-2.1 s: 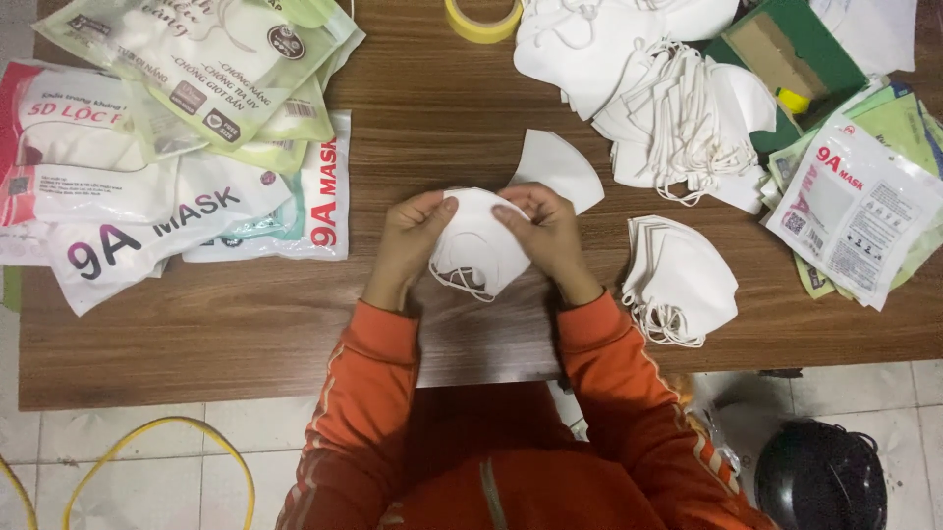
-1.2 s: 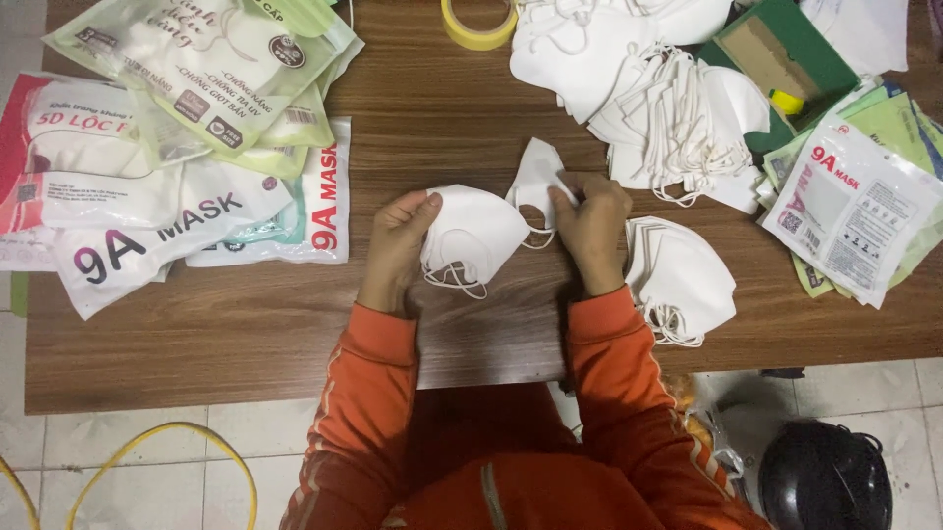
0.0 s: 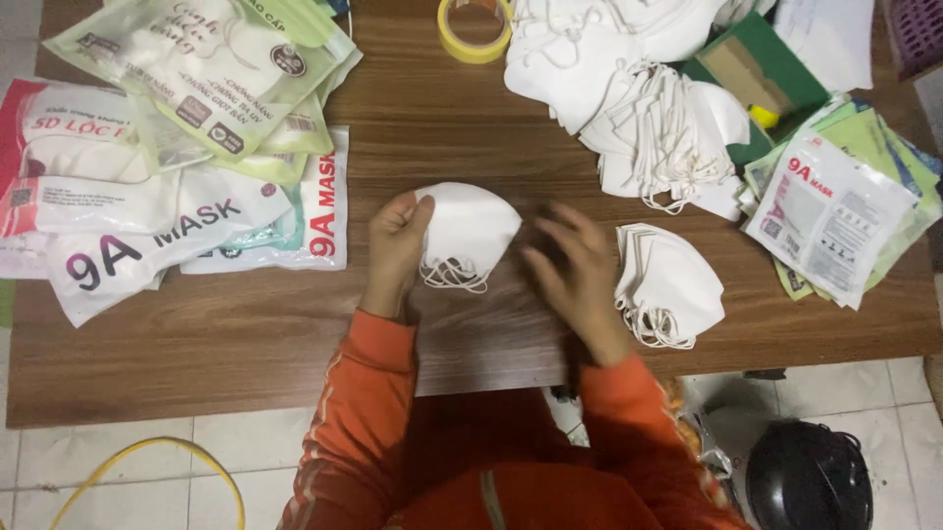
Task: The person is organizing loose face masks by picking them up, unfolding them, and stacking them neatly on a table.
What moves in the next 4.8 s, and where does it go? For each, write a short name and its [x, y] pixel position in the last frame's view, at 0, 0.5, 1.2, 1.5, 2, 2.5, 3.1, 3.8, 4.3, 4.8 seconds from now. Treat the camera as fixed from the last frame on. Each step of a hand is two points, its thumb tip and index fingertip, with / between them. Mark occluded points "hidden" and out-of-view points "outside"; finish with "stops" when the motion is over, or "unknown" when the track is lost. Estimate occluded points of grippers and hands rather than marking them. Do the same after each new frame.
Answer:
stack of white face masks: [467, 233] [456, 226] [459, 233] [461, 236] [464, 236] [460, 241] [471, 244] [469, 239] [450, 241] [469, 241]
small stack of white face masks: [670, 283] [624, 293] [564, 155] [561, 157] [547, 158] stops
white folded face mask: hidden hidden hidden hidden [578, 143] [498, 233] hidden hidden hidden hidden
white folded face mask: hidden hidden hidden hidden hidden hidden hidden [570, 144] [511, 222] [474, 233]
right hand: [526, 248]/[536, 220] [617, 299]/[656, 250] [570, 161]/[600, 133] [576, 162]/[609, 128] [580, 162]/[601, 149] [511, 205]/[520, 195] [504, 203]/[507, 201] [565, 169]/[602, 128] [523, 196]/[534, 182] [498, 214]/[506, 204]

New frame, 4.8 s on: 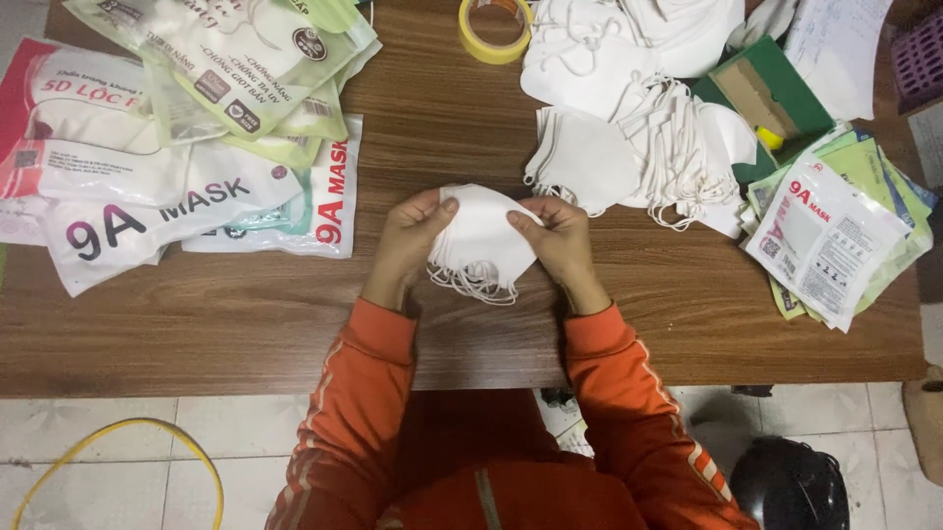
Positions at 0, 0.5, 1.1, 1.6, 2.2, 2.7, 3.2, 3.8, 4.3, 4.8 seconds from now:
white folded face mask: hidden hidden [587, 159] [488, 228] hidden hidden hidden hidden hidden hidden
white folded face mask: hidden hidden hidden hidden hidden [595, 160] [499, 204] [476, 217] hidden hidden
left hand: [452, 204]/[455, 195] [451, 205]/[449, 196] [446, 204]/[446, 197] [448, 205]/[447, 195] [448, 204]/[447, 195] [446, 203]/[444, 196] [439, 196]/[436, 188] [444, 199]/[419, 161] [457, 215]/[456, 197] [453, 216]/[455, 199]
right hand: [511, 215]/[519, 206] [583, 183]/[622, 152] [609, 174]/[621, 170] [512, 216]/[520, 211] [580, 188]/[621, 154] [589, 177]/[599, 170] [529, 205]/[547, 168] [502, 220]/[507, 194] [578, 189]/[635, 151] [614, 172]/[622, 173]

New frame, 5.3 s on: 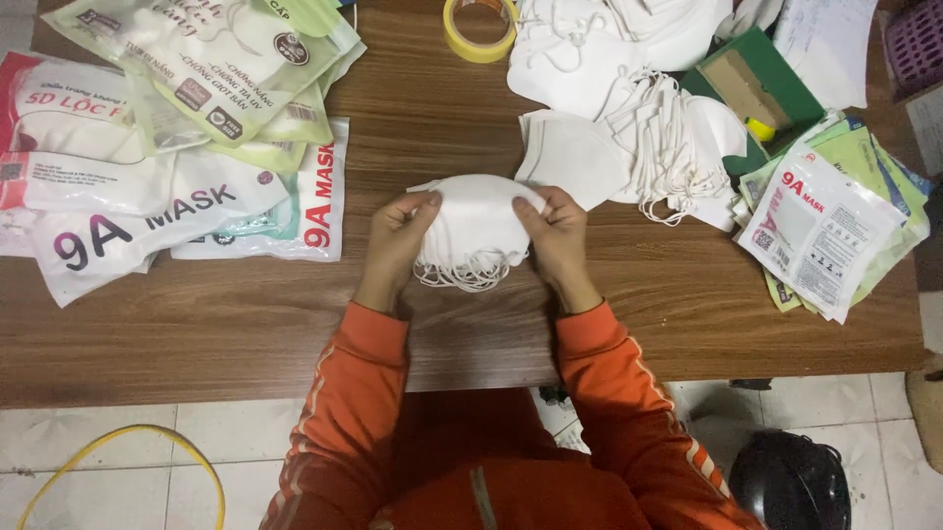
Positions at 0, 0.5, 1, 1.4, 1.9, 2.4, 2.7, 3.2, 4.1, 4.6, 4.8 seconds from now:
stack of white face masks: [474, 228] [473, 236] [472, 236] [473, 237] [473, 235] [461, 238] [457, 238] [463, 237] [474, 235] stops
white folded face mask: hidden hidden hidden [566, 167] [569, 182] [516, 221] [499, 209] [513, 197] hidden hidden hidden
right hand: [516, 195]/[524, 191] [585, 179]/[615, 157] [580, 194]/[621, 157] [601, 178]/[616, 169] [594, 181]/[600, 176] [558, 200]/[558, 184] [536, 199]/[538, 195] [554, 187]/[564, 180] [568, 179]/[577, 171] [576, 180]/[585, 176] [587, 178]/[595, 176]

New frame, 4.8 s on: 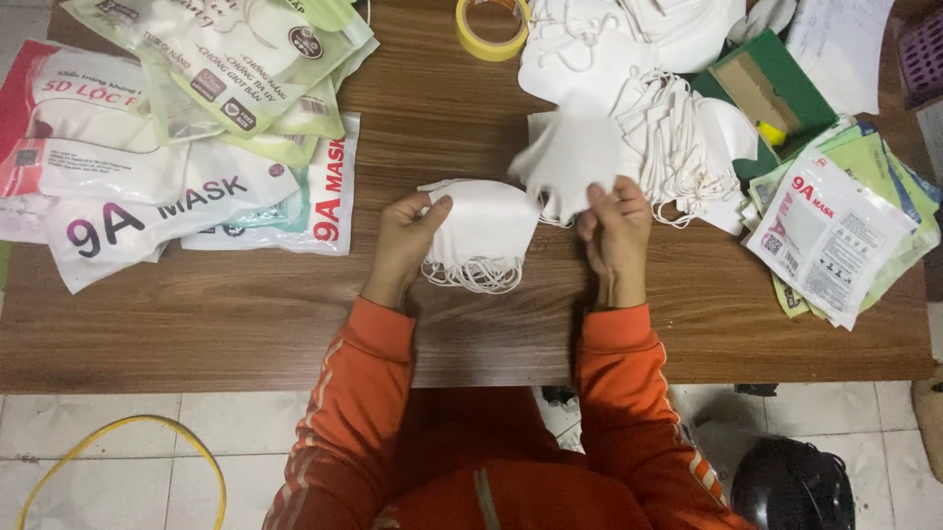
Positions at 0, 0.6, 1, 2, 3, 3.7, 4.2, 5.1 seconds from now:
white folded face mask: [569, 159] [483, 223] hidden hidden hidden hidden hidden hidden
white folded face mask: hidden hidden hidden hidden hidden [577, 158] [498, 211] hidden
right hand: [598, 179]/[606, 177] [516, 226]/[525, 208] [580, 182]/[619, 155] [526, 213]/[539, 180] [577, 197]/[642, 156] [578, 185]/[590, 176] [525, 233]/[526, 215] [560, 205]/[567, 197]

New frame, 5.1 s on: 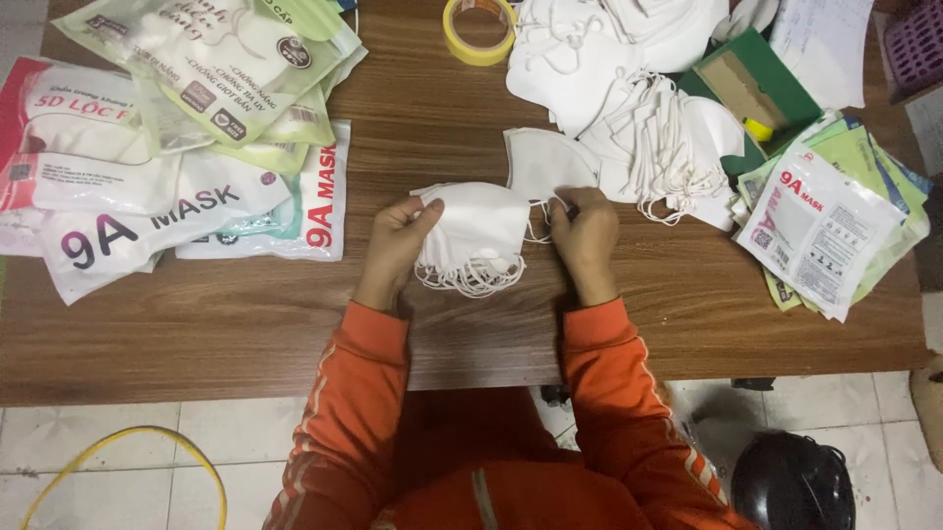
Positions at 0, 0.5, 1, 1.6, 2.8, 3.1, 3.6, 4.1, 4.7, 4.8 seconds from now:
stack of white face masks: [474, 234] [473, 235] [471, 234] [477, 234] [471, 223] [463, 225] [470, 231] [458, 231] [450, 228] [446, 229]
white folded face mask: hidden [564, 163] [475, 224] hidden hidden hidden hidden hidden hidden hidden
white folded face mask: hidden hidden hidden hidden [541, 166] [542, 166] [519, 173] [468, 217] hidden hidden
left hand: [435, 204]/[436, 207] [437, 203]/[439, 206] [424, 186]/[437, 203] [443, 206]/[440, 206] [423, 186]/[429, 183] [391, 188]/[399, 182] [417, 190]/[433, 184] [400, 188]/[429, 173] [374, 186]/[397, 175] [355, 183]/[370, 171]
right hand: [552, 203]/[558, 195] [569, 193]/[575, 192] [504, 232]/[504, 228] [541, 207]/[549, 195] [557, 187]/[560, 178] [536, 206]/[546, 189] [549, 207]/[550, 208] [471, 252]/[474, 249] [507, 218]/[509, 206] [509, 213]/[531, 181]

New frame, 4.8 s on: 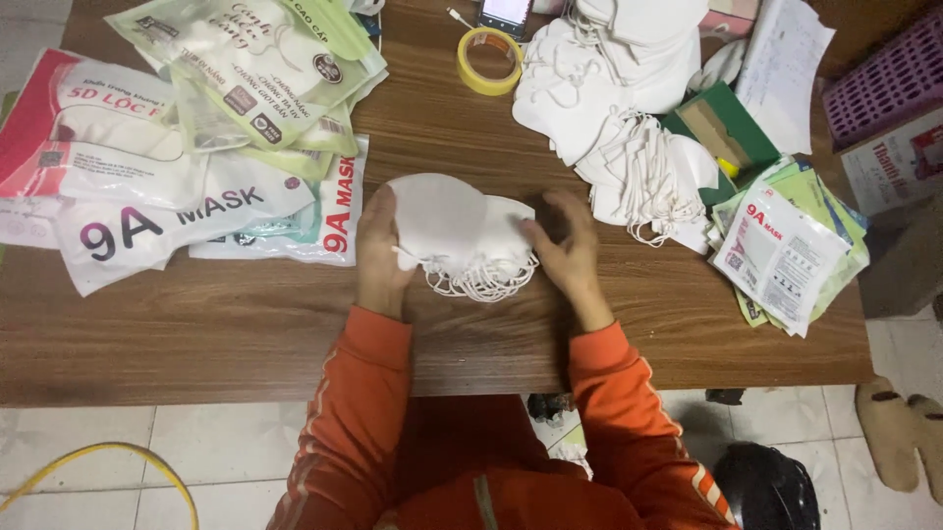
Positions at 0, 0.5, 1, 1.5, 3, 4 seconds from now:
stack of white face masks: [464, 236] [532, 192] [557, 165] stops
thin bunch of white face masks: hidden [442, 224] [457, 227] [451, 230] [472, 234] [469, 233]
white folded face mask: hidden hidden [589, 146] [498, 210] hidden hidden
left hand: [389, 188]/[401, 179] [389, 188]/[404, 184] [410, 191]/[426, 186] [421, 193]/[435, 192] [434, 202]/[441, 198] [436, 199]/[444, 193]
right hand: [523, 223]/[544, 195] [547, 198]/[577, 157] [587, 162]/[615, 142] [505, 213]/[516, 204] [582, 172]/[620, 122] [603, 171]/[622, 156]

